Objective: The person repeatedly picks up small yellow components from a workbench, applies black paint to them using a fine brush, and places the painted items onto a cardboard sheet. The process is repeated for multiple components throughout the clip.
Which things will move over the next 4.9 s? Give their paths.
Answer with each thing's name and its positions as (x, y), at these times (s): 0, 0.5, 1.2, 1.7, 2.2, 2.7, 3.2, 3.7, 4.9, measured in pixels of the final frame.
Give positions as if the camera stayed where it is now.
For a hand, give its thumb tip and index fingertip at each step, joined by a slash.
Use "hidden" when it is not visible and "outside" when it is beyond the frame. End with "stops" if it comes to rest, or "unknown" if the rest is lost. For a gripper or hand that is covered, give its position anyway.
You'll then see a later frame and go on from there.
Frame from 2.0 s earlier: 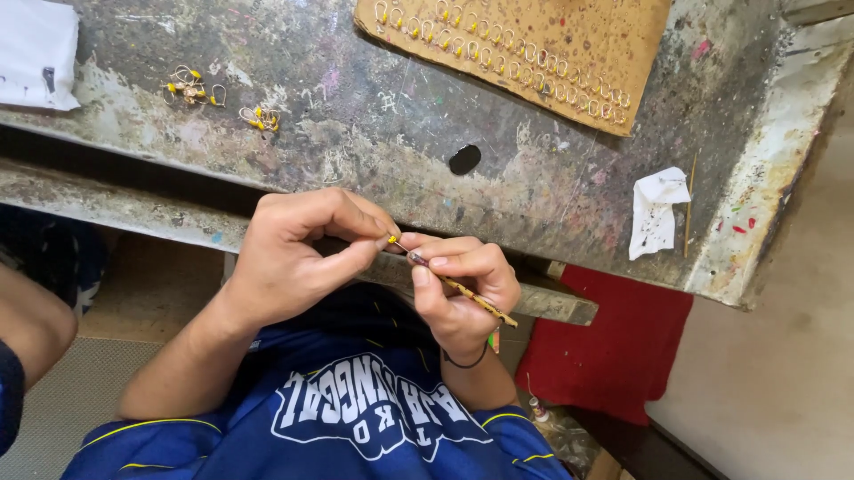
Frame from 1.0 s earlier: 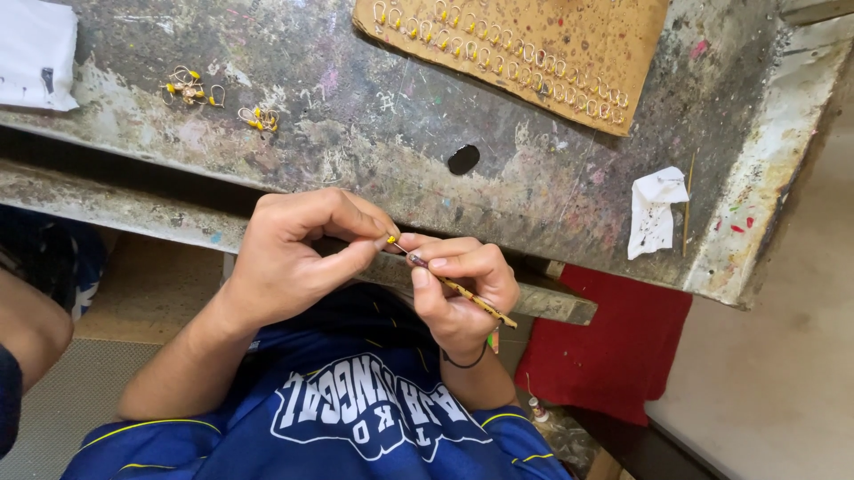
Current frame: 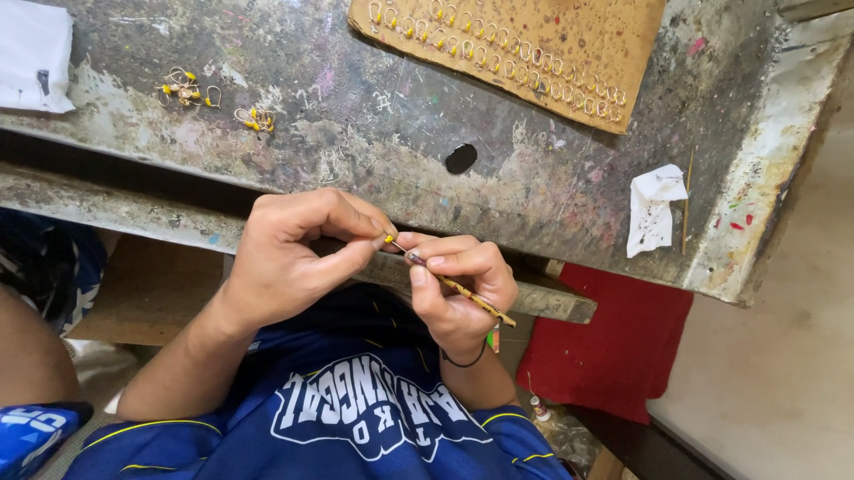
fine paint brush: (455, 287) (454, 286) (455, 287) (477, 304) (469, 293) (469, 294) (626, 315) (661, 284) (629, 305)
small yellow component with metal loop: (388, 239) (389, 240) (389, 240) (390, 235) outside (419, 5) (426, 4) stops
left hand: (380, 240)/(379, 237) (380, 239)/(379, 236) (380, 240)/(379, 237) (379, 224)/(383, 230) outside outside (341, 2)/outside (260, 128)/(265, 97) (344, 114)/(334, 116)
right hand: (411, 265)/(431, 271) (411, 266)/(432, 272) (411, 266)/(431, 271) (432, 286)/(449, 286) (426, 272)/(443, 277) (424, 273)/(442, 279) (607, 251)/(621, 264) (658, 247)/(668, 252) (617, 272)/(625, 278)

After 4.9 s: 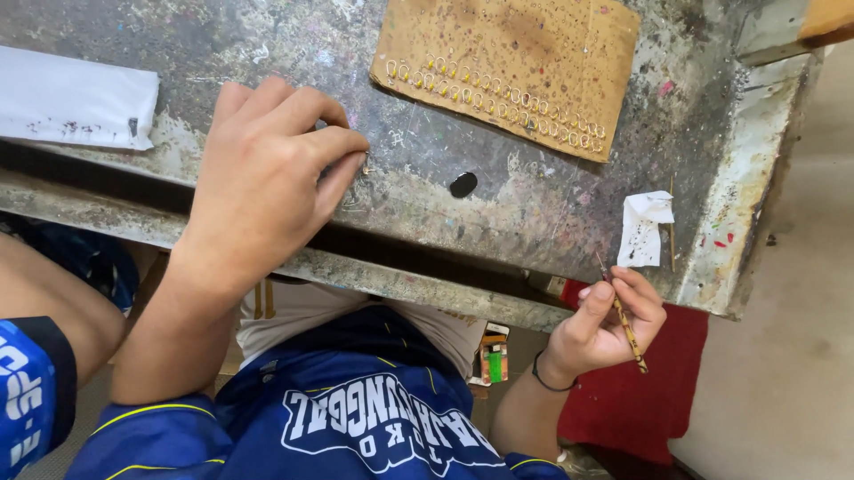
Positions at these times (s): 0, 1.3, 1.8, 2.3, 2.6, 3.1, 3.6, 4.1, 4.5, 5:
fine paint brush: (622, 315) (489, 307) (472, 293) (558, 297) (546, 242) (535, 223) (535, 222) (477, 309) (472, 301) (469, 299)
small yellow component with metal loop: hidden (376, 203) (376, 203) (393, 223) (403, 234) (417, 251) stops
left hand: (367, 149)/(360, 150) (359, 163)/(359, 168) (362, 180)/(364, 181) (381, 208)/(380, 213) (410, 261)/(414, 258) (415, 256)/(416, 251) (411, 251)/(413, 252) (412, 251)/(409, 249) stops
right hand: (609, 284)/(617, 291) (458, 282)/(455, 271) (436, 266)/(436, 261) (537, 274)/(527, 246) (520, 215)/(524, 219) (508, 202)/(513, 205) (509, 203)/(514, 206) (446, 287)/(457, 290) (431, 275)/(446, 283) (428, 273)/(443, 281)

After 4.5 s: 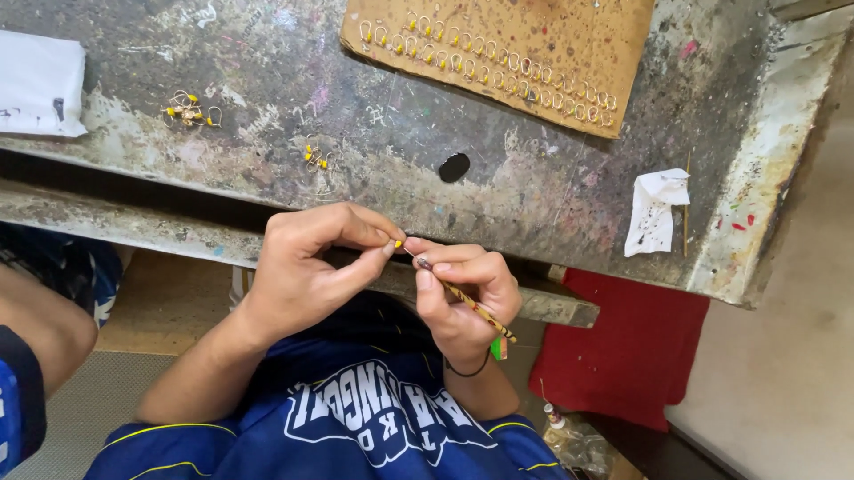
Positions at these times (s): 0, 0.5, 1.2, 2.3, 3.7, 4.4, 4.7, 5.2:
fine paint brush: (462, 296) (458, 295) (457, 294) (455, 296) (531, 222) (462, 290) stops
right hand: (416, 269)/(433, 277) (413, 267)/(430, 275) (413, 266)/(430, 274) (413, 268)/(430, 277) (500, 197)/(508, 201) (417, 270)/(433, 275) stops

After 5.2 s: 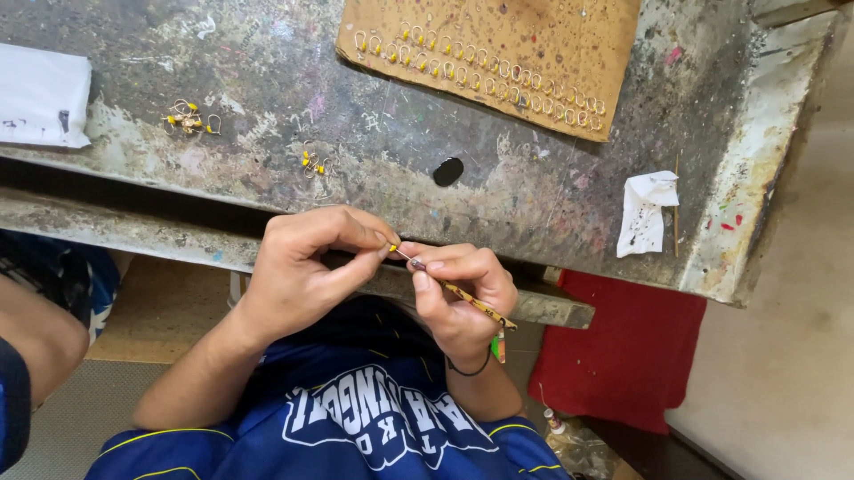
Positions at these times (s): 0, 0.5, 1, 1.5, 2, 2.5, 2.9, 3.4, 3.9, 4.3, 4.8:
fine paint brush: (456, 291) (456, 290) (456, 289) (456, 288) (468, 292) (525, 224) (521, 216) (491, 311) (453, 293) stops
right hand: (413, 271)/(429, 275) (412, 271)/(428, 274) (412, 270)/(428, 273) (411, 270)/(427, 273) (425, 270)/(439, 271) (495, 197)/(501, 203) (495, 192)/(499, 196) (461, 291)/(468, 288) (415, 277)/(437, 282) stops

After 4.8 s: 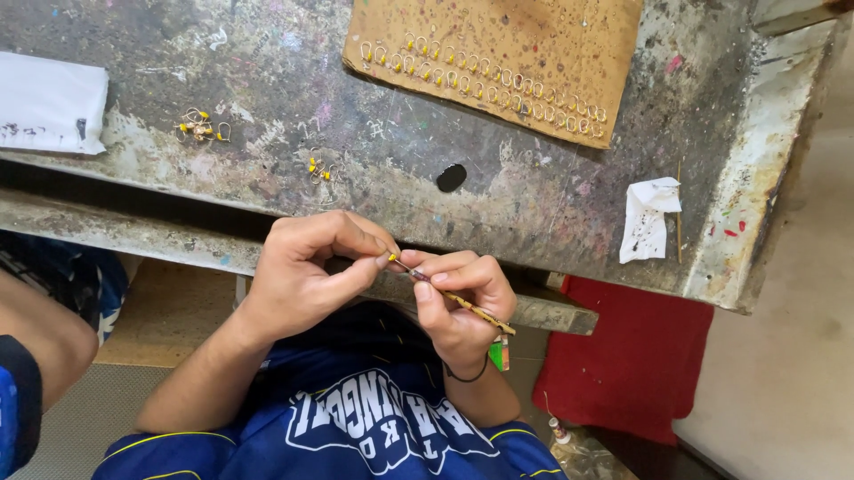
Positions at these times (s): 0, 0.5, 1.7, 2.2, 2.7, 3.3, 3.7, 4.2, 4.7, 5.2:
fine paint brush: (455, 297) (455, 297) (454, 298) (455, 297) (455, 299) (455, 298) (456, 300) (657, 301) (671, 292) (601, 330)
small yellow component with metal loop: (392, 257) (391, 257) (392, 257) (391, 257) (391, 258) (392, 257) (390, 259) (385, 259) (382, 30) (390, 34)
left hand: (387, 258)/(386, 254) (386, 259)/(385, 255) (388, 260)/(385, 256) (389, 260)/(385, 256) (386, 260)/(385, 256) (388, 259)/(384, 255) (390, 260)/(385, 255) (386, 255)/(386, 256) (376, 15)/(384, 22) (374, 8)/(384, 21)
right hand: (415, 282)/(436, 286) (414, 282)/(434, 287) (414, 281)/(434, 287) (416, 283)/(435, 287) (415, 283)/(435, 288) (415, 283)/(434, 287) (420, 283)/(439, 287) (642, 249)/(654, 265) (654, 256)/(662, 265) (582, 302)/(594, 306)

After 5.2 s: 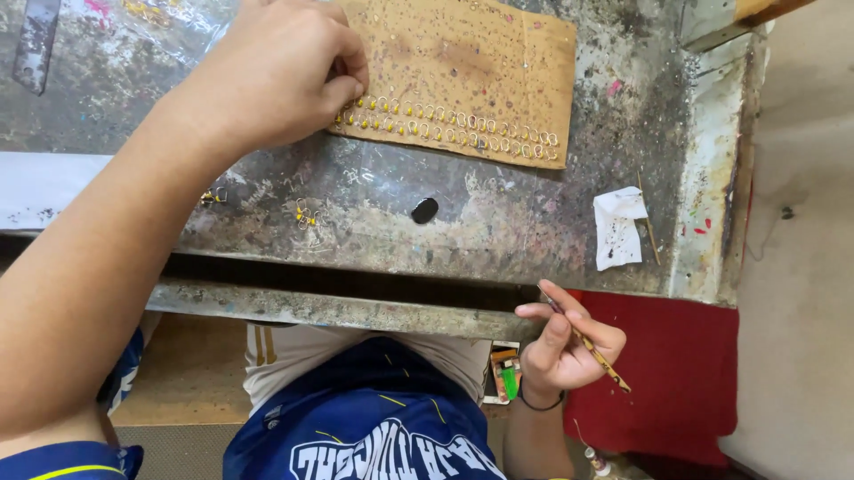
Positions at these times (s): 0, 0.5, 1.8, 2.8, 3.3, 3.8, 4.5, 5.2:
fine paint brush: (584, 340) (594, 337) (575, 331) (491, 237) (494, 239) (497, 340) (446, 327) (446, 325)
small yellow component with metal loop: hidden hidden (319, 224) (362, 273) (379, 292) (390, 283) stops
left hand: (342, 84)/(352, 93) (341, 76)/(357, 85) (312, 226)/(315, 229) (377, 297)/(376, 299) (374, 294)/(375, 297) (381, 282)/(382, 270) (383, 287)/(377, 287) (383, 287)/(377, 287)
right hand: (562, 315)/(576, 317) (577, 315)/(585, 315) (560, 315)/(561, 306) (472, 225)/(473, 227) (475, 227)/(474, 229) (478, 330)/(478, 322) (406, 306)/(425, 312) (403, 304)/(423, 312)

